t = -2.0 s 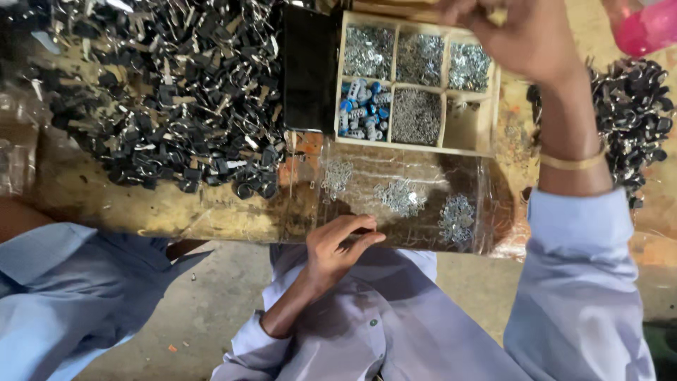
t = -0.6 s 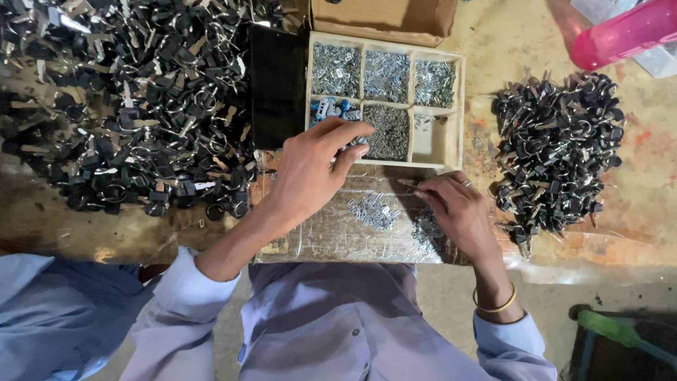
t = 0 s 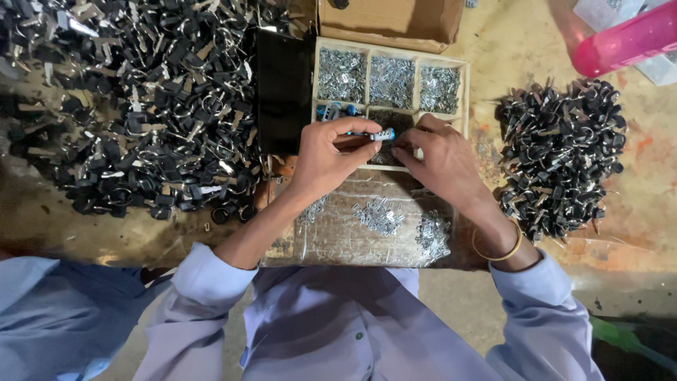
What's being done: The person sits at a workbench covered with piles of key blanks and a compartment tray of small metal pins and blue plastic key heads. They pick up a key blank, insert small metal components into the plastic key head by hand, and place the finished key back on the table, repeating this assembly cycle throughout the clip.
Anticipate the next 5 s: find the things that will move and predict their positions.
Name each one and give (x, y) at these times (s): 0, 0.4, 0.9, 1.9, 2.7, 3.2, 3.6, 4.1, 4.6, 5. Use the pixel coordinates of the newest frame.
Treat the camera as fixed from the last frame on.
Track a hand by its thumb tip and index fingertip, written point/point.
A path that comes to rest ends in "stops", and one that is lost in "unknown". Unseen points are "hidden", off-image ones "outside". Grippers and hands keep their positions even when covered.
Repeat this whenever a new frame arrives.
right hand: (397, 151)/(405, 143) (399, 135)/(400, 124) (403, 128)/(399, 120) (390, 141)/(393, 127) (394, 139)/(393, 133) (388, 140)/(386, 135) (385, 142)/(381, 135) (388, 143)/(382, 135) (397, 135)/(403, 106) (390, 142)/(400, 114)

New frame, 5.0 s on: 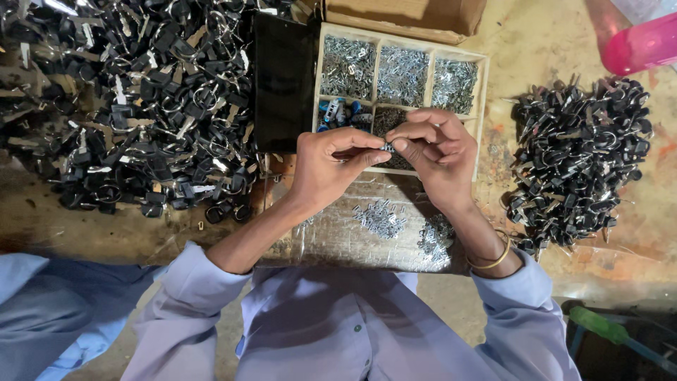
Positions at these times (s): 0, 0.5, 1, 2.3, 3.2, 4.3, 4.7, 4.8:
right hand: (397, 146)/(410, 116) (406, 141)/(418, 109) (400, 146)/(409, 113) (409, 135)/(413, 129) (399, 150)/(396, 138) (405, 157)/(396, 143) (416, 149)/(417, 138) (432, 171)/(433, 162)

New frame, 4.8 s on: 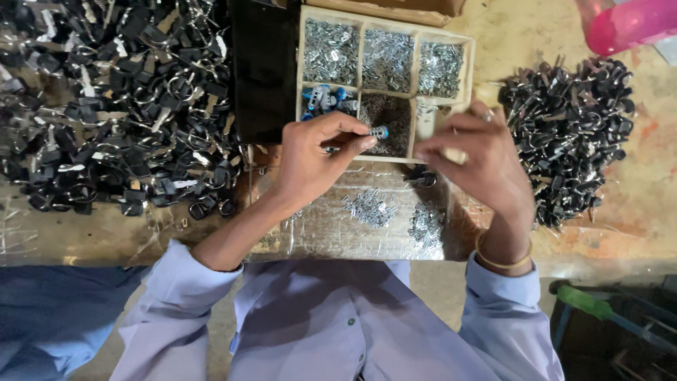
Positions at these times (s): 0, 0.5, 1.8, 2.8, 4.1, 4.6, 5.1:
small metal lock cylinder with blue cap: (378, 132) (365, 169) (349, 255) stops
left hand: (370, 141)/(366, 131) (356, 179)/(352, 165) (345, 268)/(343, 249) (347, 267)/(346, 251) (344, 266)/(342, 248) (348, 268)/(346, 253) (344, 266)/(342, 248)
right hand: (420, 157)/(421, 148) (417, 197)/(423, 187) (389, 277)/(387, 270) (367, 260)/(380, 247) (372, 262)/(371, 255) (364, 260)/(369, 247) (379, 271)/(379, 266)

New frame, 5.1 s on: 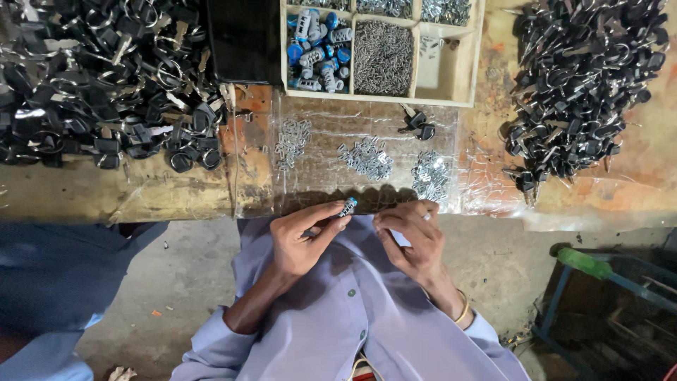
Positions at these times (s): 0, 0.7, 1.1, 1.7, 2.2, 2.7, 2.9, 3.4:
small metal lock cylinder with blue cap: (347, 207) (352, 210) (374, 227) (350, 210) (350, 210) (344, 208) stops
left hand: (342, 220)/(339, 201) (340, 223)/(343, 210) (363, 239)/(366, 227) (342, 221)/(340, 204) (341, 222)/(341, 209) (336, 222)/(334, 205) stops
right hand: (379, 224)/(379, 219) (362, 221)/(366, 216) (383, 239)/(385, 227) (378, 225)/(378, 216) (360, 219)/(365, 211) (371, 218)/(395, 184) (373, 221)/(396, 189) (368, 219)/(368, 214)

